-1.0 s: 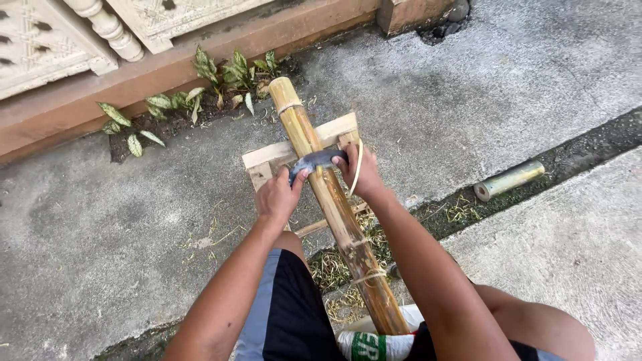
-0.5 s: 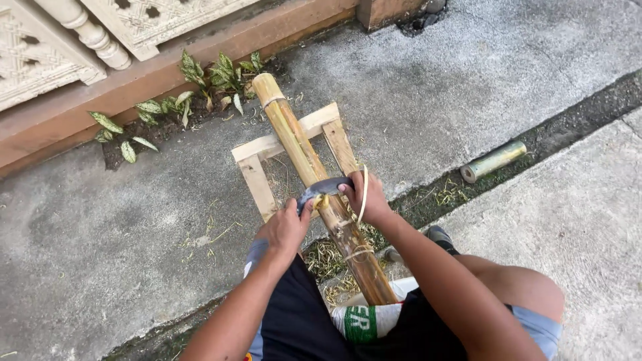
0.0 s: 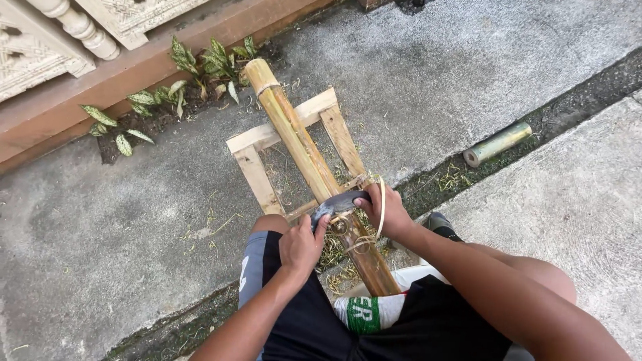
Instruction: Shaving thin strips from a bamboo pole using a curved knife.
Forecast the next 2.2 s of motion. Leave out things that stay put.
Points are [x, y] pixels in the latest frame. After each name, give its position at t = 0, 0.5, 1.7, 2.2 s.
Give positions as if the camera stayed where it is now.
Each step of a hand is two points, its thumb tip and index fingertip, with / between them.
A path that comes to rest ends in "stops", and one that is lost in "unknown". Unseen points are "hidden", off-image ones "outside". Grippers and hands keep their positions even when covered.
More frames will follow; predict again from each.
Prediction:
curved knife with cord loop: [341, 203] [344, 207] [280, 85] [285, 95]
left hand: [326, 217]/[309, 227] [330, 222]/[314, 232] [268, 91]/[257, 101] [273, 103]/[262, 112]
right hand: [356, 201]/[366, 197] [358, 205]/[370, 200] [292, 85]/[304, 80] [297, 96]/[308, 89]

